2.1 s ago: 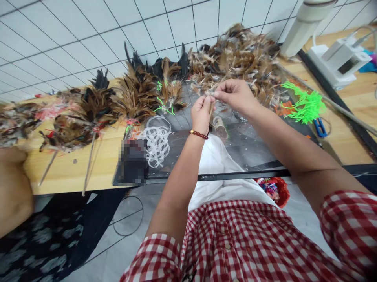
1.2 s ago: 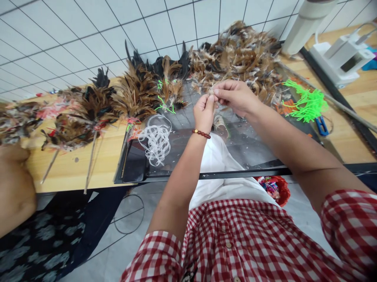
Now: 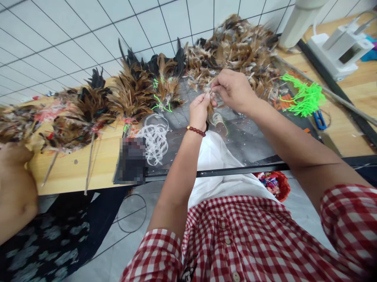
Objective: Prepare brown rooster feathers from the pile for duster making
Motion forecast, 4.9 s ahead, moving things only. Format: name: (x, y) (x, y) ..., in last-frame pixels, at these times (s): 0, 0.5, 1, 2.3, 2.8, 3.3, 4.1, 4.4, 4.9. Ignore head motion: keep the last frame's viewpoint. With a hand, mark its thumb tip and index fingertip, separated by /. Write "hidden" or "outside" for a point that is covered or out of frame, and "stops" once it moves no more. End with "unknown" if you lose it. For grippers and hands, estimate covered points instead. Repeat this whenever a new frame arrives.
small bunch of brown feathers: (210, 107) (210, 107) (211, 108) (221, 122) (213, 114) (206, 112) (199, 107) (205, 107) (206, 108)
left hand: (211, 87)/(213, 98) (207, 85)/(211, 96) (211, 86)/(215, 97) (232, 97)/(225, 107) (208, 89)/(211, 95) (198, 89)/(202, 95) (195, 83)/(197, 95) (207, 87)/(206, 97) (203, 86)/(205, 95)
right hand: (210, 93)/(214, 94) (211, 94)/(213, 95) (207, 84)/(211, 85) (227, 97)/(228, 100) (293, 189)/(311, 201) (286, 201)/(282, 208) (213, 91)/(219, 92) (206, 92)/(209, 96) (204, 88)/(211, 90)

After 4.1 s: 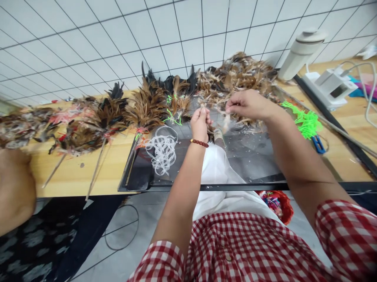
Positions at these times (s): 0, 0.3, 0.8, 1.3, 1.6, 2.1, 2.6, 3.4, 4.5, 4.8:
small bunch of brown feathers: (209, 124) (214, 124) (215, 125) (214, 125) (213, 126) (218, 129) (210, 127) (217, 128) (221, 130) (220, 128)
left hand: (207, 103)/(208, 113) (217, 107)/(216, 116) (213, 106)/(214, 114) (211, 105)/(214, 109) (210, 107)/(212, 114) (223, 108)/(221, 119) (202, 104)/(205, 114) (216, 106)/(217, 118) (218, 107)/(219, 112) (217, 106)/(218, 115)
right hand: (222, 111)/(228, 113) (216, 111)/(218, 115) (215, 108)/(220, 110) (207, 113)/(220, 120) (211, 115)/(217, 114) (213, 106)/(218, 112) (227, 129)/(230, 129) (216, 107)/(216, 105) (214, 110)/(212, 112) (214, 107)/(215, 111)

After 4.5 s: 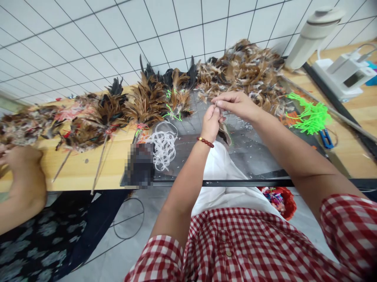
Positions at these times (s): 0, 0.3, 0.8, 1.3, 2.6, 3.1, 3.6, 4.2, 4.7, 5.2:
small bunch of brown feathers: (221, 124) (221, 122) (221, 123) (222, 126) (220, 129) (219, 126) (225, 96) (219, 130) (199, 120) (204, 124)
left hand: (219, 99)/(220, 105) (217, 99)/(219, 108) (222, 101)/(223, 111) (221, 101)/(222, 109) (222, 103)/(224, 113) (219, 101)/(218, 111) (216, 103)/(213, 112) (211, 100)/(207, 99) (191, 99)/(196, 104) (197, 104)/(201, 108)
right hand: (214, 102)/(212, 106) (214, 100)/(215, 104) (214, 100)/(218, 104) (216, 103)/(209, 104) (221, 105)/(220, 108) (215, 99)/(213, 102) (232, 81)/(237, 85) (212, 114)/(218, 114) (216, 105)/(215, 105) (223, 107)/(218, 107)

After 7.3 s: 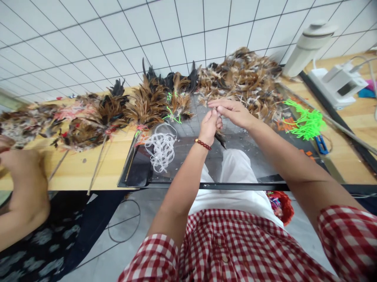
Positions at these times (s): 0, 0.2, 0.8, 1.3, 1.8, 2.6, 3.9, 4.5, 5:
small bunch of brown feathers: (219, 130) (216, 128) (221, 121) (225, 107) (217, 126) (212, 127) (217, 125) (224, 128) (217, 126)
left hand: (217, 103)/(218, 113) (216, 103)/(216, 114) (225, 112)/(224, 118) (204, 104)/(202, 103) (221, 110)/(221, 114) (210, 104)/(212, 113) (219, 105)/(222, 115) (205, 104)/(213, 106) (209, 104)/(220, 102)
right hand: (217, 109)/(208, 109) (218, 106)/(210, 102) (225, 98)/(230, 100) (228, 88)/(235, 92) (213, 105)/(216, 108) (230, 131)/(232, 129) (212, 109)/(216, 109) (214, 110)/(223, 112) (207, 111)/(217, 115)

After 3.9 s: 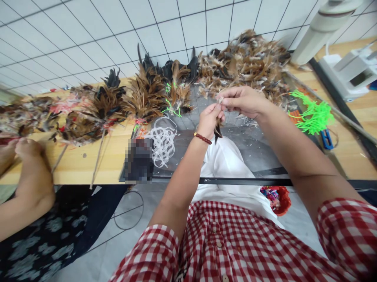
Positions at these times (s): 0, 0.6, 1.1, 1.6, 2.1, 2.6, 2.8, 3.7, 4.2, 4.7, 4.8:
small bunch of brown feathers: (219, 119) (226, 122) (218, 120) (220, 116) (219, 116) (219, 114) (220, 114) (218, 112) (221, 120) (219, 118) (216, 119)
left hand: (221, 97)/(224, 107) (206, 96)/(214, 98) (210, 96)/(222, 94) (223, 100)/(222, 91) (223, 99)/(222, 110) (222, 99)/(221, 112) (223, 101)/(221, 114) (221, 103)/(220, 113) (225, 103)/(225, 111) (222, 99)/(220, 110) (217, 96)/(217, 109)
right hand: (214, 101)/(218, 101) (216, 103)/(225, 105) (208, 103)/(219, 108) (211, 103)/(218, 105) (211, 98)/(217, 102) (217, 100)/(218, 100) (214, 101)/(219, 102) (215, 99)/(219, 99) (214, 104)/(222, 105) (214, 97)/(219, 98) (229, 90)/(229, 87)

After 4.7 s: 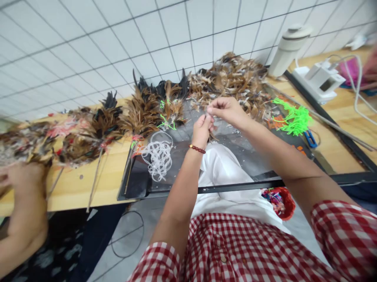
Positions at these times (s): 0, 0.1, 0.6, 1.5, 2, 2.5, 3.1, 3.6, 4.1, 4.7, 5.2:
small bunch of brown feathers: (211, 128) (208, 129) (208, 128) (207, 115) (223, 122) (212, 125) (211, 124) (212, 126) (206, 127) (212, 123) (214, 123)
short neon green string: hidden hidden (280, 103) (212, 110) (220, 122) hidden hidden (206, 112) (202, 113) (207, 114) (208, 115)
left hand: (212, 110)/(211, 121) (208, 109)/(209, 120) (204, 106)/(206, 119) (205, 113)/(208, 121) (226, 123)/(222, 132) (209, 122)/(210, 126) (210, 121)/(211, 126) (205, 107)/(216, 118) (195, 108)/(207, 108) (206, 111)/(206, 124) (209, 117)/(211, 125)
right hand: (204, 110)/(209, 110) (217, 103)/(217, 100) (281, 123)/(281, 121) (212, 117)/(210, 116) (212, 117)/(216, 120) (213, 122)/(215, 126) (212, 122)/(214, 126) (211, 104)/(212, 105) (204, 112)/(206, 115) (203, 113)/(208, 114) (209, 111)/(204, 112)

